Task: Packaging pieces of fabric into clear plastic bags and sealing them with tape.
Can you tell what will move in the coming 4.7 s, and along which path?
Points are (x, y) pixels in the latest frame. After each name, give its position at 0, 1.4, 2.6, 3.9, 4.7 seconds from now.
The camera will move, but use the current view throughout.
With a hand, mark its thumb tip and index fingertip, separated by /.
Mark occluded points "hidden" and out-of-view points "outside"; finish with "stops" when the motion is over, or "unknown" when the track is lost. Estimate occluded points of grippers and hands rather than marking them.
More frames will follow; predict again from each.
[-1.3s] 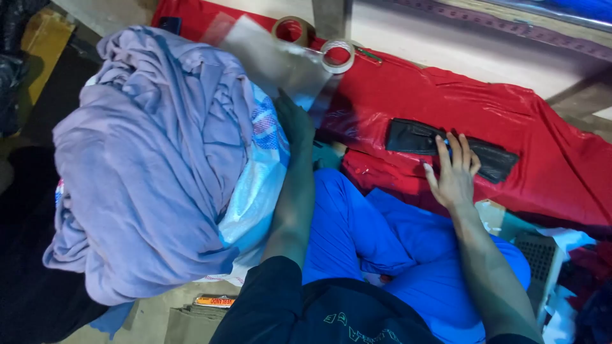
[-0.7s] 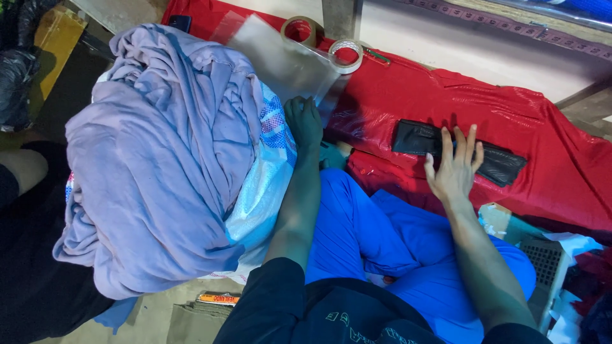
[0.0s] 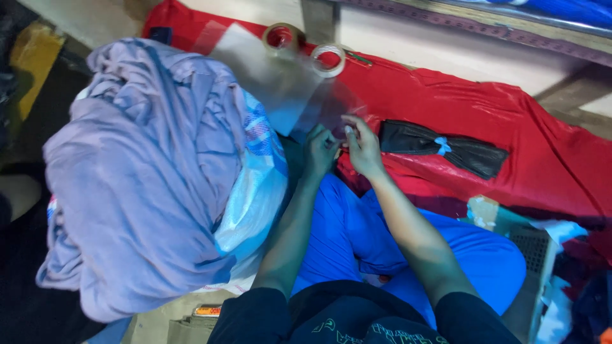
black fabric bundle with blue tie: (443, 147) (443, 147) (443, 147) (446, 149) (452, 244)
clear plastic bag: (311, 98) (393, 145) (382, 177) (365, 158) (372, 155)
left hand: (342, 141)/(332, 144) (415, 210)/(436, 197) (335, 163)/(369, 144) (314, 154)/(348, 134) (320, 154)/(348, 131)
right hand: (348, 128)/(341, 117) (389, 198)/(391, 186) (358, 174)/(373, 134) (440, 161)/(434, 127) (452, 227)/(448, 212)

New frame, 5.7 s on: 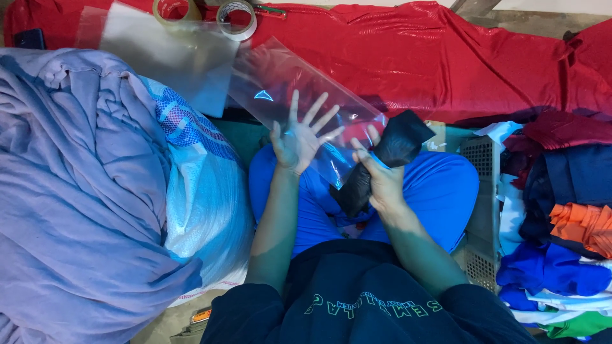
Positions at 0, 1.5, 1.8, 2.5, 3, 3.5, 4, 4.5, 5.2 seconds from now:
black fabric bundle with blue tie: (381, 162) (392, 157) (388, 152) (373, 192) (354, 160) (359, 117) (333, 110) (327, 111) (316, 128)
clear plastic bag: (306, 110) (328, 94) (320, 98) (320, 99) (340, 100) (358, 87) (338, 93) (340, 101) (327, 103)
left hand: (271, 121)/(294, 90) (368, 155)/(367, 118) (343, 124)/(352, 110) (353, 114)/(357, 95) (363, 147)/(375, 131) (378, 164)/(389, 150) (314, 126)/(305, 108) (323, 126)/(330, 128) (322, 128)/(336, 132)
right hand: (361, 152)/(375, 131) (405, 156)/(394, 102) (390, 131)/(384, 115) (368, 174)/(354, 177) (371, 148)/(367, 139) (344, 136)/(345, 118) (329, 121)/(321, 96) (318, 123)/(313, 97) (321, 138)/(320, 109)

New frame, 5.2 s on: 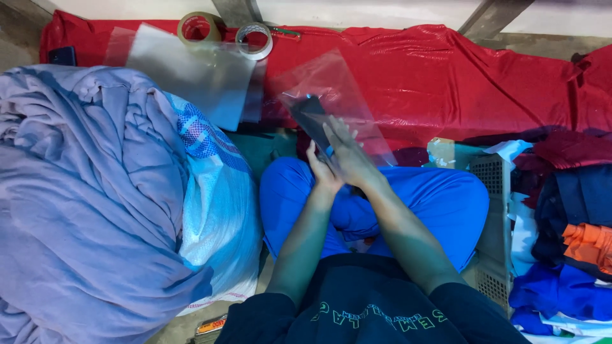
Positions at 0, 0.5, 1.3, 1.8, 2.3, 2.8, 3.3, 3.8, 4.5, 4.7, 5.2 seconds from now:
black fabric bundle with blue tie: (323, 139) (334, 126) (339, 132) (341, 139) (343, 138) (346, 132) (344, 131) (346, 134) (347, 140) stops
clear plastic bag: (335, 115) (345, 121) (353, 126) (359, 127) (360, 126) (368, 131) (361, 126) (362, 122) (360, 126) (355, 129) (361, 130)
left hand: (329, 139)/(343, 143) (332, 138)/(349, 142) (336, 142)/(350, 141) (335, 140)/(353, 139) (332, 141)/(351, 141) (333, 139)/(353, 138) (335, 139)/(351, 139) (342, 144)/(353, 144) (347, 145)/(349, 145) (350, 145)/(343, 139) (340, 133)/(339, 129)
right hand: (328, 149)/(328, 120) (328, 139)/(334, 113) (333, 126)/(328, 94) (328, 113)/(326, 85) (329, 117)/(319, 94) (342, 126)/(328, 112) (356, 168)/(355, 144) (373, 159)/(365, 133) (362, 145)/(362, 111) (365, 121)/(353, 108) (370, 100)/(330, 102)

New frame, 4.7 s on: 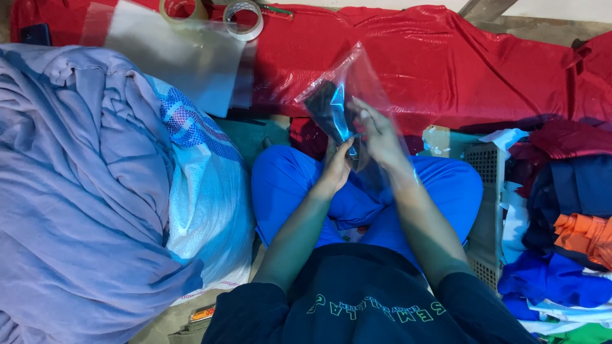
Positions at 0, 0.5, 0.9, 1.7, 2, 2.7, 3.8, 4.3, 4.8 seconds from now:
black fabric bundle with blue tie: (344, 132) (344, 133) (347, 137) (330, 139) (345, 137) (394, 127) (382, 102) (357, 70) (359, 77)
clear plastic bag: (356, 121) (362, 123) (366, 127) (349, 123) (360, 112) (401, 113) (389, 77) (362, 80) (361, 88)
left hand: (350, 138)/(343, 131) (341, 125)/(339, 121) (344, 128)/(347, 123) (338, 126)/(335, 127) (326, 129)/(328, 128) (308, 121)/(313, 118) (307, 98)/(305, 84) (294, 88)/(301, 90) (300, 98)/(297, 95)
right hand: (366, 114)/(354, 100) (372, 92)/(331, 93) (362, 96)/(328, 89) (432, 159)/(429, 151) (426, 134)/(440, 137) (493, 110)/(514, 99) (506, 48)/(517, 43) (441, 92)/(440, 89) (418, 128)/(418, 101)

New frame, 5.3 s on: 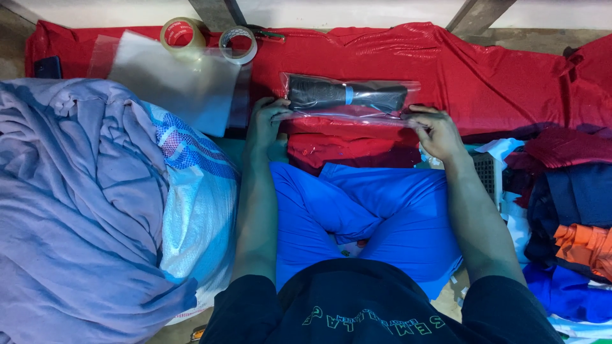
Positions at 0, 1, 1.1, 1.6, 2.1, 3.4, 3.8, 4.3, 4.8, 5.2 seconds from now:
black fabric bundle with blue tie: (348, 95) (354, 102) (354, 102) (353, 102) (351, 103) (357, 104) (363, 104) (355, 102) stops
clear plastic bag: (348, 100) (354, 100) (354, 100) (352, 101) (352, 100) (355, 102) (365, 97) (357, 96) (358, 93) (355, 96)
left hand: (287, 110)/(291, 111) (286, 94)/(287, 102) (285, 92)/(289, 103) (295, 91)/(293, 97) (294, 121)/(292, 98) (301, 99)/(298, 95) (300, 86)/(302, 90) (299, 88)/(293, 90) (307, 92)/(294, 95) (302, 103)/(284, 86)
right hand: (413, 125)/(409, 124) (421, 101)/(427, 90) (420, 101)/(420, 97) (402, 120)/(412, 103) (418, 120)/(419, 102) (415, 105)/(409, 96) (431, 92)/(438, 83) (410, 108)/(423, 86) (398, 103)/(427, 75) (390, 121)/(399, 84)

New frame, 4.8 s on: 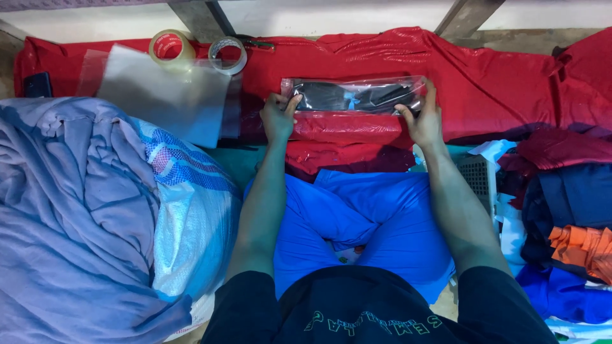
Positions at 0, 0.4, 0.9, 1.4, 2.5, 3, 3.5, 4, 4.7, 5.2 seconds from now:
narrow white tape roll: (228, 55) (228, 55) (228, 55) (230, 49) (362, 160) (347, 175) (344, 158) (344, 155) (351, 170) (336, 165)
left hand: (300, 98)/(287, 101) (295, 109)/(277, 93) (253, 78)/(247, 69) (240, 63)/(237, 61) (359, 181)/(353, 150) (351, 173)/(337, 174) (345, 177)/(348, 160) (353, 173)/(353, 162) (357, 183)/(345, 182) (352, 176)/(337, 181)
right hand: (392, 107)/(420, 79) (384, 125)/(392, 88) (377, 128)/(380, 99) (364, 130)/(362, 115) (359, 175)/(357, 162) (359, 174)/(360, 156) (344, 172)/(348, 150) (352, 166)/(359, 147) (360, 162)/(352, 154) (349, 170)/(347, 167)

